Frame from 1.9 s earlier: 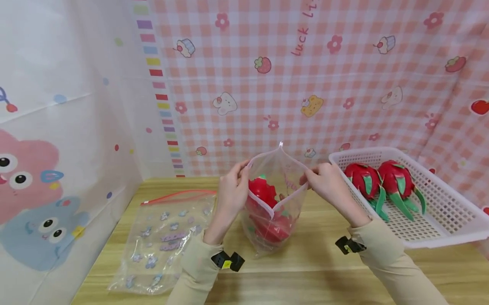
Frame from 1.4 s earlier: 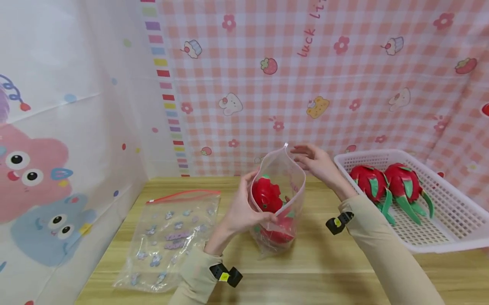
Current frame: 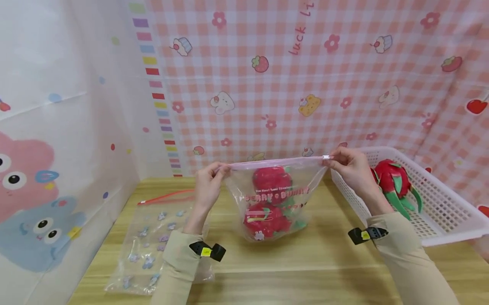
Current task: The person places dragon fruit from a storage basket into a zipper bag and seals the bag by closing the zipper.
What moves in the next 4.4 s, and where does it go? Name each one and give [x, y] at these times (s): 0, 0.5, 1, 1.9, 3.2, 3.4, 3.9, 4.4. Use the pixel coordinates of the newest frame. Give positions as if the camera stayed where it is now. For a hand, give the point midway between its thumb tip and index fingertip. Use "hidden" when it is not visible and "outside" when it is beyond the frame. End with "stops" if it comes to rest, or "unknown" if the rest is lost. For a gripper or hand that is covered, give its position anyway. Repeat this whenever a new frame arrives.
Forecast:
pink-zipper bag of dragon fruit: [274, 199] [267, 212] [271, 211] [281, 220] [280, 213] stops
left hand: [230, 168] [225, 177] [250, 169] [305, 177] [240, 171] [235, 171] [241, 186] [256, 214]
right hand: [319, 162] [311, 176] [307, 175] [308, 177] [321, 174] [322, 171] [312, 183] [296, 208]

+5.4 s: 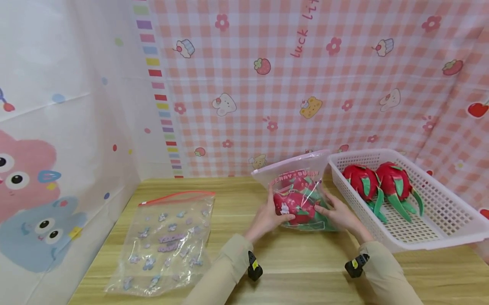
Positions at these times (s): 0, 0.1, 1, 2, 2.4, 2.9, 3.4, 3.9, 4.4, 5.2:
clear orange-zipper bag: [166, 242] [166, 242] [166, 242] [169, 242] [170, 242] [176, 243] [190, 240] [204, 230] [215, 219] [226, 205]
left hand: [279, 195] [279, 194] [248, 195] [140, 234] [140, 234] [146, 232] [158, 228] [171, 220] [181, 210] [200, 172]
right hand: [312, 194] [313, 193] [298, 189] [217, 223] [208, 229] [214, 233] [228, 231] [241, 223] [249, 211] [256, 209]

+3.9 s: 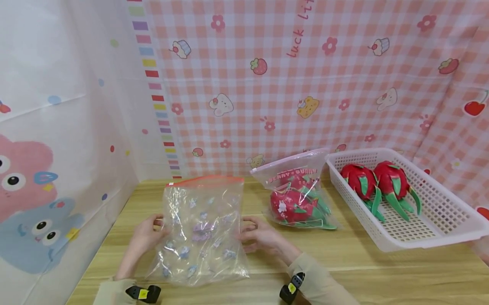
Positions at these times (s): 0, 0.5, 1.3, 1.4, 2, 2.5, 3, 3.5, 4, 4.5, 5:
clear orange-zipper bag: [202, 230] [213, 219] [223, 205] [224, 203] [220, 217] [233, 228] [237, 226] [235, 223] [241, 222] [244, 218] [245, 219]
left hand: [169, 220] [179, 211] [197, 172] [203, 164] [212, 165] [234, 177] [244, 180] [234, 188] [220, 193] [219, 193] [229, 198]
right hand: [239, 223] [247, 211] [254, 209] [253, 210] [259, 198] [249, 180] [250, 184] [259, 186] [280, 187] stops

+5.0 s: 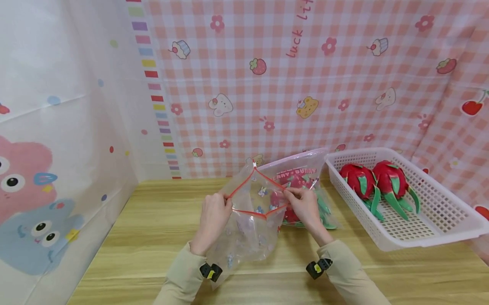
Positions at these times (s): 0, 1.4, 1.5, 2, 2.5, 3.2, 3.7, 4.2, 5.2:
red toy dragon fruit: [358, 181] [358, 181] [358, 181] [358, 181] [355, 179] [355, 179] [357, 176] [361, 162] [331, 160]
left hand: [229, 199] [244, 192] [245, 192] [243, 192] [243, 193] [242, 194] stops
right hand: [282, 188] [284, 184] [293, 174] [339, 155] [346, 170] [347, 173] [348, 169] [350, 156] [323, 164]

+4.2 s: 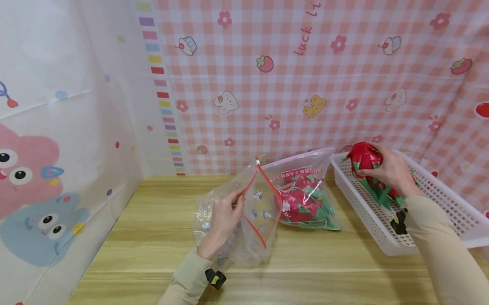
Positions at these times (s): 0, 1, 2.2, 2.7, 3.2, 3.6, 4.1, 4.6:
clear orange-zipper bag: [243, 217] [243, 215] [226, 205] [214, 212] [209, 214] [205, 206] [209, 202] [208, 203]
red toy dragon fruit: [369, 164] [338, 162] [267, 201] [269, 203] [267, 198] [263, 201] [258, 198] [257, 193]
left hand: [243, 191] [243, 190] [245, 189] [248, 193] [253, 199] [246, 195] [243, 196] [244, 201]
right hand: [356, 157] [329, 165] [265, 199] [263, 199] [262, 191] [256, 196] [253, 192] [254, 184]

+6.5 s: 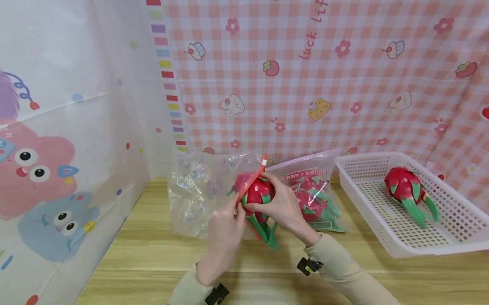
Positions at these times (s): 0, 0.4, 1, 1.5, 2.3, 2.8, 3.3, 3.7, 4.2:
clear orange-zipper bag: [215, 192] [207, 213] [206, 216] [216, 207] [246, 206] [251, 205] [248, 203] [246, 202] [249, 204]
red toy dragon fruit: [254, 194] [256, 206] [251, 217] [253, 229] [249, 216] stops
left hand: [239, 197] [240, 201] [241, 198] [242, 201] [222, 185] [216, 183] [217, 173] [216, 168] [224, 172]
right hand: [252, 187] [250, 196] [256, 195] [266, 227] [274, 184] [274, 173] [273, 169] [271, 166] [273, 170]

